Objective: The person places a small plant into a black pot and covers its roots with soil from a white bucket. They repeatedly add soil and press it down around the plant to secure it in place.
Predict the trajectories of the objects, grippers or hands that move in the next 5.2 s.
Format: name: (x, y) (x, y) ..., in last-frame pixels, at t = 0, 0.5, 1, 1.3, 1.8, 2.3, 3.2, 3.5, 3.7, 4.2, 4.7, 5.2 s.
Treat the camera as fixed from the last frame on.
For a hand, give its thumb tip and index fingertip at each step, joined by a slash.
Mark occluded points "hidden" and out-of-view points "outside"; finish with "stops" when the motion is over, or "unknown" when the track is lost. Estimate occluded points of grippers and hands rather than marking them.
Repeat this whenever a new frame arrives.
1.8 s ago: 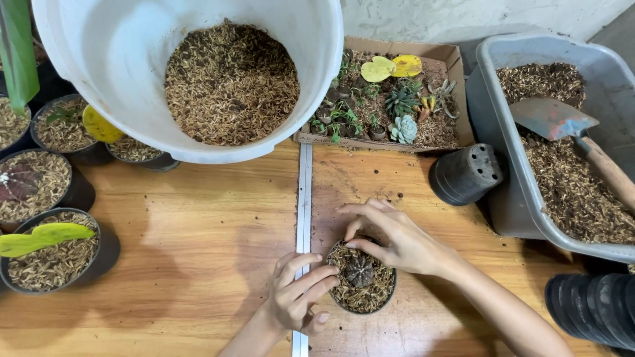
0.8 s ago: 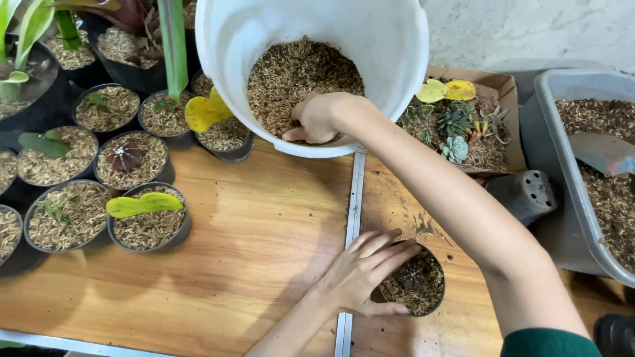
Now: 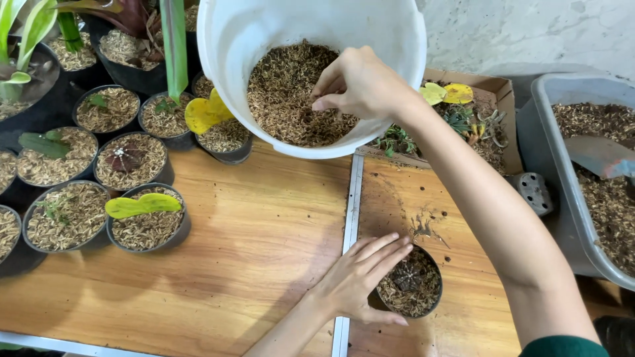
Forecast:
left hand: (402, 325)/(409, 245) (406, 326)/(404, 240) (423, 321)/(388, 239) (419, 324)/(392, 243) (418, 322)/(395, 244) (411, 317)/(403, 239) (417, 348)/(411, 299) (414, 338)/(402, 302) (411, 334)/(400, 299) (417, 335)/(402, 299) (407, 333)/(396, 294) (398, 328)/(392, 281)
right hand: (312, 110)/(313, 99) (410, 174)/(397, 159) (406, 272)/(398, 261) (414, 283)/(406, 263) (433, 308)/(417, 291) (433, 318)/(428, 297) (452, 346)/(429, 313) (436, 342)/(437, 320) (431, 345)/(421, 321) (442, 335)/(434, 317) (438, 278)/(429, 263) (413, 289)/(411, 265)

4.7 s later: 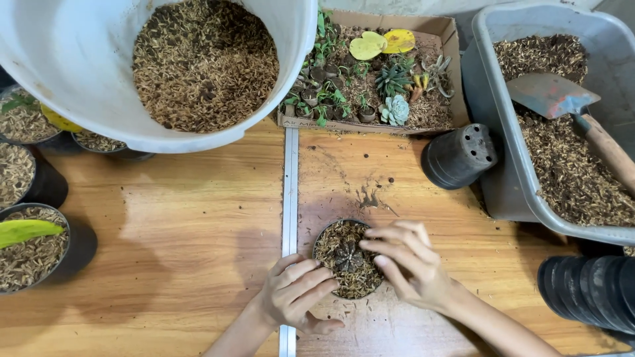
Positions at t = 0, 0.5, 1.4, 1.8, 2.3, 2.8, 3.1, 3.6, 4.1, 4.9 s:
left hand: (341, 327)/(333, 283) (332, 324)/(329, 269) (326, 323)/(331, 272) (331, 331)/(346, 269) (329, 328)/(342, 271) (346, 302)/(340, 263) (343, 301)/(334, 249) (319, 290)/(309, 238) (308, 284)/(311, 244) (318, 305)/(333, 263)
right hand: (376, 259)/(365, 245) (350, 275)/(346, 249) (407, 284)/(378, 263) (394, 234)/(362, 218) (162, 129)/(174, 111) (196, 104)/(188, 93) (203, 82)/(195, 71) (327, 251)/(310, 241) (376, 241)/(317, 251) (370, 233)/(327, 239)

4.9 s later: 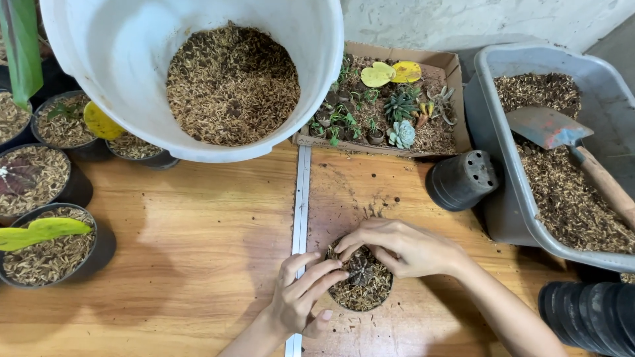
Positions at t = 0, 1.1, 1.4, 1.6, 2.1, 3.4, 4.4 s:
left hand: (328, 315)/(343, 275) (341, 303)/(345, 244) (340, 302)/(345, 248) (339, 302)/(344, 247) (341, 303)/(345, 245) (347, 317)/(360, 270) (348, 313)/(359, 268)
right hand: (379, 247)/(339, 251) (274, 113)/(240, 119) (206, 147)/(187, 127) (245, 128)/(204, 131) (225, 117)/(221, 108) (400, 302)/(385, 278) (394, 305)/(388, 267)

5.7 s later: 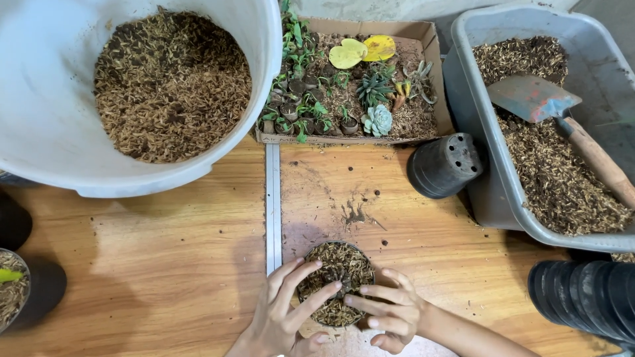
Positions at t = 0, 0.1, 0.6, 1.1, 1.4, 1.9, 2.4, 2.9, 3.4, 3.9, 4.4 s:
left hand: (323, 338)/(336, 283) (322, 336)/(336, 284) (317, 333)/(323, 265) (321, 326)/(316, 256) (349, 331)/(307, 252) (347, 329)/(304, 251) (345, 329)/(303, 251) (345, 331)/(300, 255) (335, 334)/(288, 247) (307, 305)/(288, 243) (321, 326)/(302, 244)
right hand: (372, 344)/(365, 322) (376, 344)/(368, 321) (373, 335)/(349, 267) (373, 334)/(339, 258) (367, 328)/(332, 254) (365, 329)/(327, 247) (351, 325)/(308, 243) (347, 319)/(301, 242) (378, 295)/(320, 230) (388, 319)/(350, 234) (364, 318)/(315, 246)

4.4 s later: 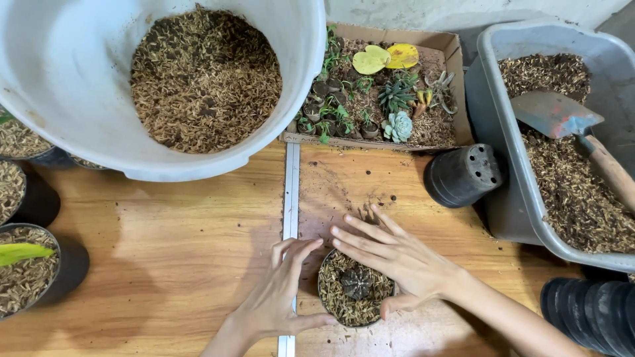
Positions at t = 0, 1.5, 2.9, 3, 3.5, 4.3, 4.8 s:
left hand: (336, 323)/(321, 241) (337, 317)/(326, 245) (321, 284)/(326, 246) (322, 282)/(329, 243) (326, 293)/(330, 243) stops
right hand: (382, 318)/(335, 244) (357, 335)/(379, 239) (382, 312)/(324, 248) (381, 325)/(336, 236) (357, 300)/(348, 244) (382, 276)/(341, 245) (376, 277)/(329, 259)

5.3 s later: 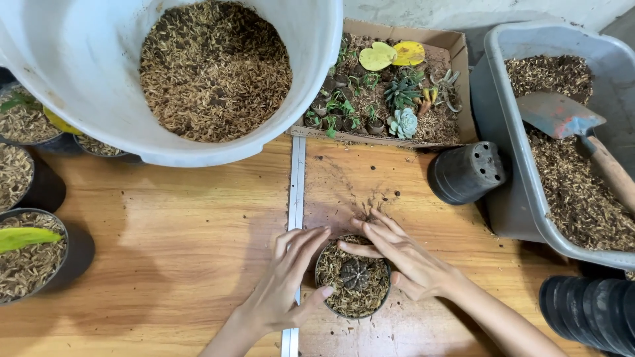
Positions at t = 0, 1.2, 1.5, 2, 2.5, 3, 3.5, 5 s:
left hand: (332, 289)/(328, 232) (327, 320)/(338, 276) (333, 336)/(346, 302) (336, 333)/(347, 298) (336, 332)/(344, 298) (336, 333)/(345, 298) (335, 336)/(345, 303) (336, 343)/(348, 312)
right hand: (392, 281)/(365, 226) (404, 338)/(396, 298) (399, 355)/(388, 325) (394, 342)/(382, 307) (396, 335)/(370, 298) (396, 334)/(365, 297) (396, 332)/(367, 295) (391, 346)/(364, 303)

